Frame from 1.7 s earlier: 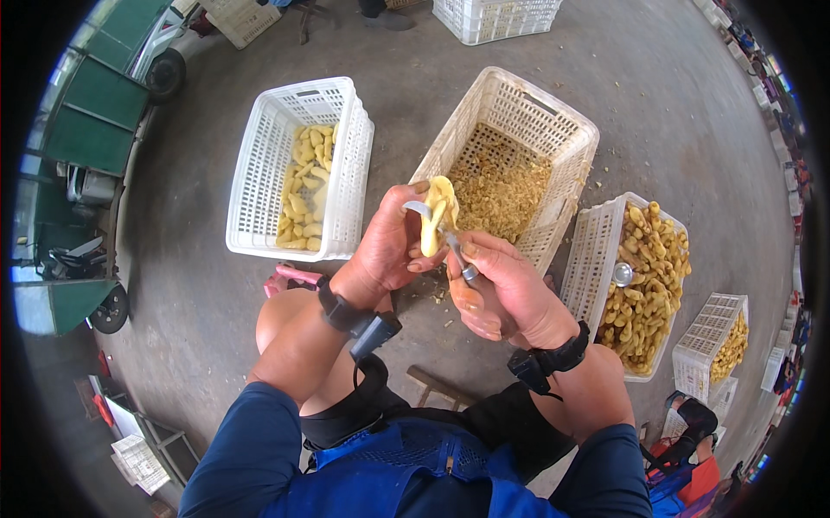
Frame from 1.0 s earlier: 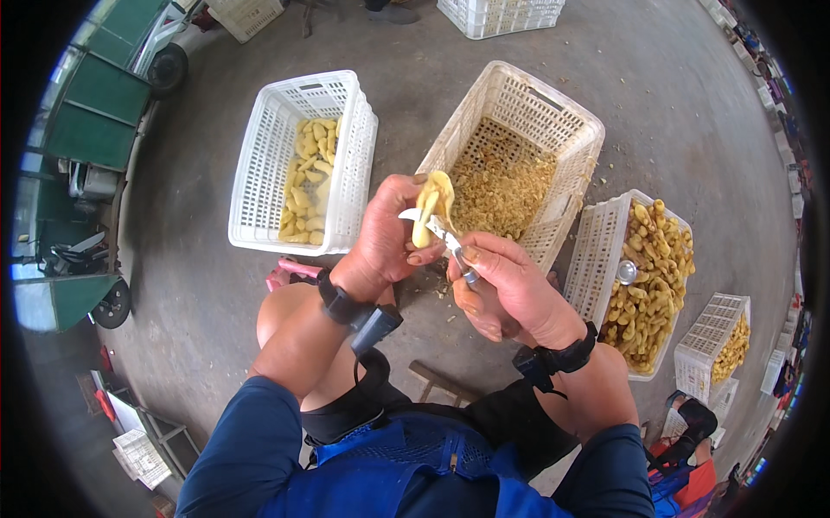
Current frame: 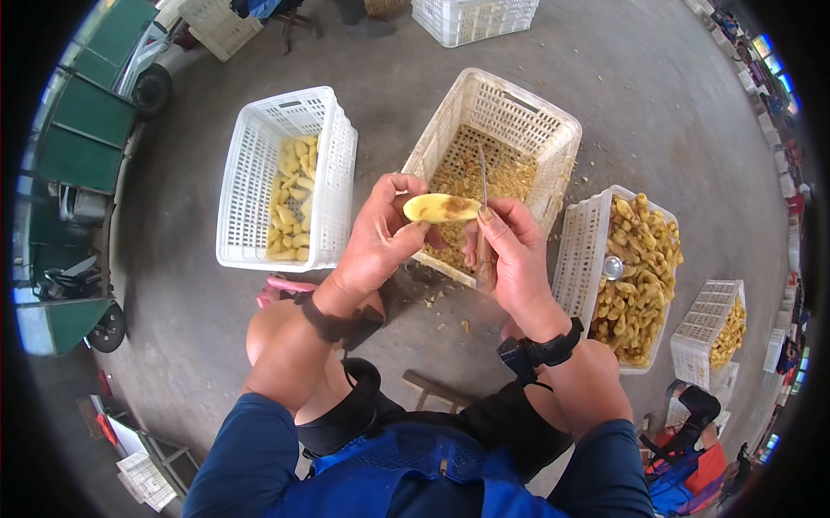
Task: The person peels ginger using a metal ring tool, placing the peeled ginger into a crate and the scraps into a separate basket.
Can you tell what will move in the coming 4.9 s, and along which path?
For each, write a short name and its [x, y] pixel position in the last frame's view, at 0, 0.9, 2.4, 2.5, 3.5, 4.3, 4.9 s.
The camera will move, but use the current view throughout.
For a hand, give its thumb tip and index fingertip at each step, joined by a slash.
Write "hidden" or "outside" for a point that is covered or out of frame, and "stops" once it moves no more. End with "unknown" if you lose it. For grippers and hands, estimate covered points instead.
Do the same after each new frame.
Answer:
pale yellow ginger piece: [441, 208] [432, 215] [409, 209] [412, 214] [413, 213] [396, 209] [410, 209]
curved-blade knife: [484, 201] [464, 203] [426, 235] [427, 233] [433, 211] [441, 215] [421, 227]
left hand: [427, 223]/[425, 190] [413, 196]/[444, 217] [385, 209]/[408, 198] [388, 210]/[411, 198] [395, 205]/[405, 219] [374, 196]/[393, 210] [390, 205]/[411, 206]
right hand: [486, 211]/[476, 214] [467, 221]/[471, 208] [436, 246]/[448, 249] [438, 244]/[450, 249] [447, 227]/[452, 232] [453, 223]/[461, 225] [433, 237]/[438, 236]

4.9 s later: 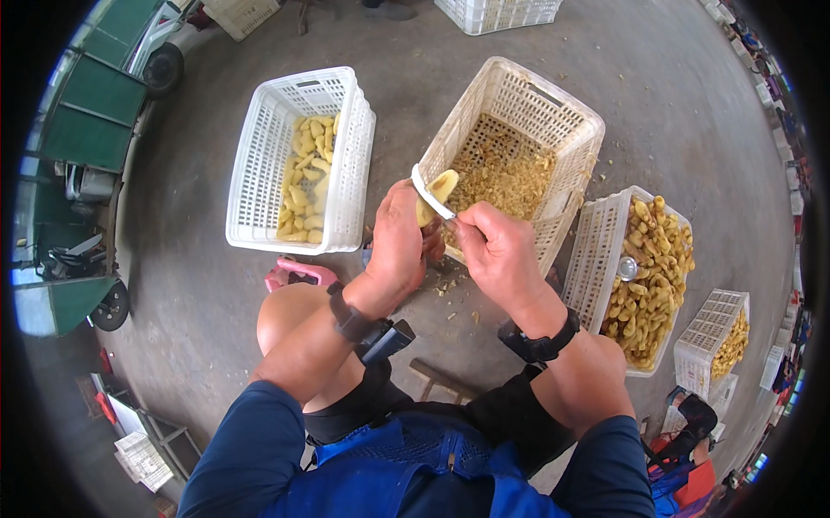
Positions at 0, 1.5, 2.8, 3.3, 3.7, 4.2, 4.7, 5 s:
pale yellow ginger piece: [436, 196] [455, 194] [516, 211] [496, 214] [493, 207] [495, 190] [470, 209] [460, 210]
curved-blade knife: [447, 215] [560, 181] hidden hidden hidden [649, 335] stops
metal ring peeler: [626, 268] [626, 268] [627, 268] [624, 271] [596, 219] [495, 211] [508, 192] [521, 191]
left hand: [416, 190]/[437, 192] [429, 167]/[459, 193] [508, 219]/[515, 211] [490, 203]/[514, 207] [479, 194]/[496, 200] [466, 186]/[478, 204] [456, 195]/[459, 214] [450, 196]/[454, 212]
right hand: [459, 226]/[464, 225] [558, 194]/[556, 193] [629, 269]/[635, 267] [624, 270]/[632, 271] [597, 225]/[601, 222] [488, 214]/[502, 213] [507, 192]/[518, 194] [519, 191]/[528, 191]

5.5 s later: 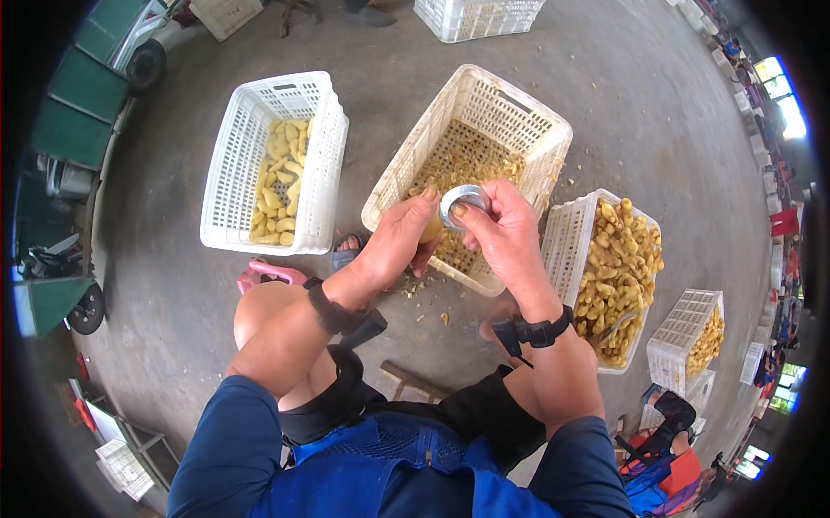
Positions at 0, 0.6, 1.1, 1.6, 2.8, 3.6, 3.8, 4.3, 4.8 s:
pale yellow ginger piece: [432, 223] [441, 219] [445, 208] [433, 228] [431, 222] [429, 214] [426, 228] stops
metal ring peeler: [464, 207] [479, 200] [451, 223] [503, 194] [474, 205] [464, 215] [461, 215] [460, 220] [466, 221]
left hand: [427, 188]/[437, 227] [429, 195]/[442, 232] [421, 189]/[431, 234] [417, 201]/[428, 244] [423, 194]/[434, 234] [419, 183]/[438, 222] [425, 192]/[435, 231] [421, 186]/[434, 228] [419, 193]/[431, 236]
right hand: [458, 208]/[470, 209] [474, 200]/[485, 199] [448, 224]/[457, 221] [492, 198]/[497, 200] [472, 204]/[479, 207] [459, 215]/[473, 219] [460, 212]/[470, 213] [463, 214]/[474, 215] [469, 212]/[481, 212]

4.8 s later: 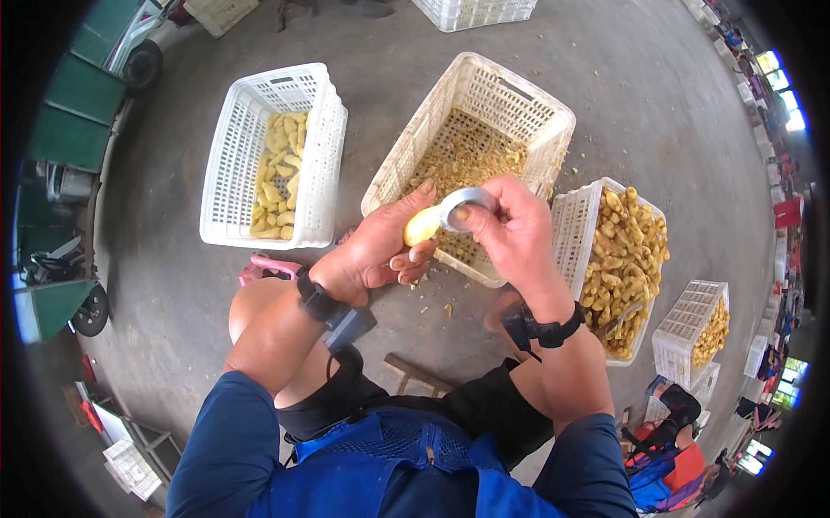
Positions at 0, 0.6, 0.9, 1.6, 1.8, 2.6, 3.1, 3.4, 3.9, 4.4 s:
pale yellow ginger piece: [424, 224] [429, 225] [430, 221] [422, 185] [419, 186] [419, 225] [423, 211] [417, 223] [425, 215] [429, 217]
metal ring peeler: [467, 210] [509, 179] [480, 203] [467, 208] [469, 210] [450, 212] [490, 191] [450, 210] [472, 201] [483, 194]
left hand: [419, 182]/[432, 226] [421, 185]/[428, 241] [422, 182]/[431, 238] [423, 184]/[440, 193] [414, 171]/[437, 183] [421, 182]/[446, 206] [416, 181]/[440, 211] [415, 181]/[434, 215] [417, 183]/[441, 209] [420, 183]/[439, 218]
right hand: [470, 201]/[483, 200] [507, 174]/[512, 183] [481, 195]/[488, 196] [467, 204]/[478, 209] [466, 208]/[478, 210] [447, 207]/[458, 210] [490, 185]/[499, 190] [448, 205]/[460, 209] [470, 194]/[479, 202] [485, 186]/[493, 194]

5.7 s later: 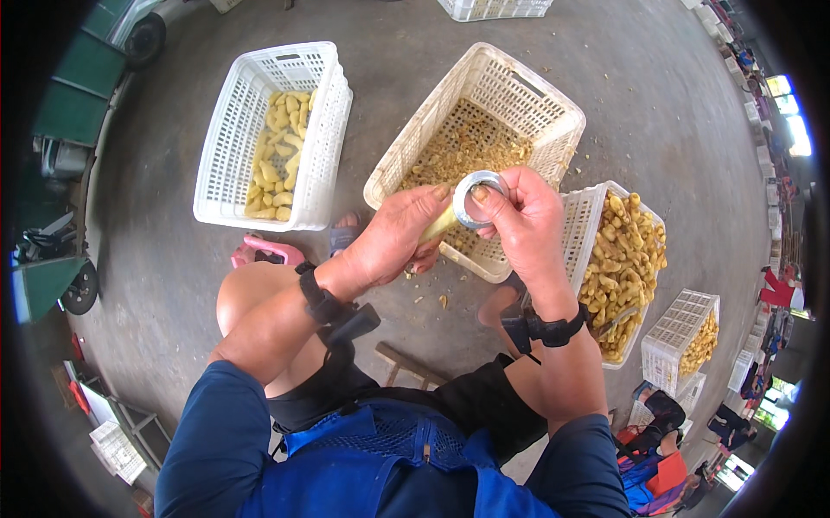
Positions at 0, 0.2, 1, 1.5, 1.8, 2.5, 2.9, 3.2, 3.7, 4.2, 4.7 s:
pale yellow ginger piece: [441, 223] [442, 222] [459, 199] [461, 209] [446, 208] [459, 212] [455, 214] [459, 207] [457, 215] [459, 209] [433, 233]
metal ring peeler: [481, 199] [530, 179] [497, 186] [529, 174] [478, 200] [533, 179] [490, 196] [510, 185] [518, 187] [499, 195] [475, 207]
left hand: [439, 186]/[453, 220] [438, 188]/[458, 218] [449, 206]/[447, 228] [444, 212]/[442, 233] [446, 217]/[443, 230] [446, 226]/[439, 229] [440, 230]/[439, 221] [441, 228]/[439, 215] [439, 235]/[439, 221] [446, 230]/[447, 204] [435, 203]/[440, 234]
right hand: [484, 187]/[492, 196] [522, 169]/[524, 181] [497, 179]/[501, 185] [529, 165]/[530, 172] [480, 188]/[493, 200] [527, 169]/[529, 180] [493, 191]/[500, 197] [516, 175]/[517, 183] [513, 177]/[515, 185] [498, 187]/[504, 193] [473, 200]/[490, 206]

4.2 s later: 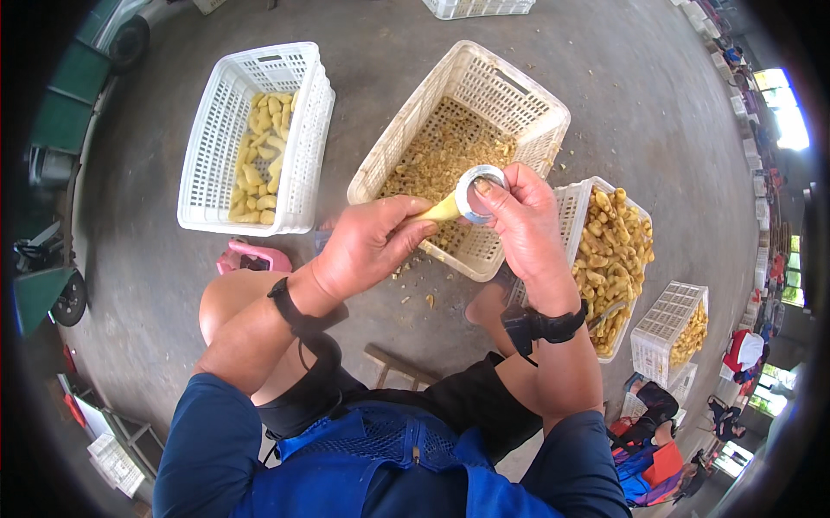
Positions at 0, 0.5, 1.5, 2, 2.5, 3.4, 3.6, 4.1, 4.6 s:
pale yellow ginger piece: [442, 210] [417, 235] [417, 226] [411, 214] [417, 220] [409, 212] [409, 214] [414, 215] [430, 211]
metal ring peeler: [482, 194] [459, 208] [454, 208] [433, 221] [469, 192] [460, 202] [449, 210] [469, 204] [466, 217]
left hand: [430, 231]/[430, 206] [418, 204]/[424, 236] [415, 197]/[426, 224] [403, 189]/[413, 218] [409, 192]/[417, 223] [400, 184]/[412, 219] [401, 183]/[412, 218] [404, 184]/[416, 222] [423, 204]/[437, 220]
right hand: [482, 187]/[488, 193] [457, 200]/[474, 206] [452, 203]/[460, 207] [434, 215]/[437, 202] [467, 185]/[481, 197] [458, 195]/[475, 207] [451, 202]/[468, 215] [472, 194]/[487, 206] [469, 208]/[475, 208]

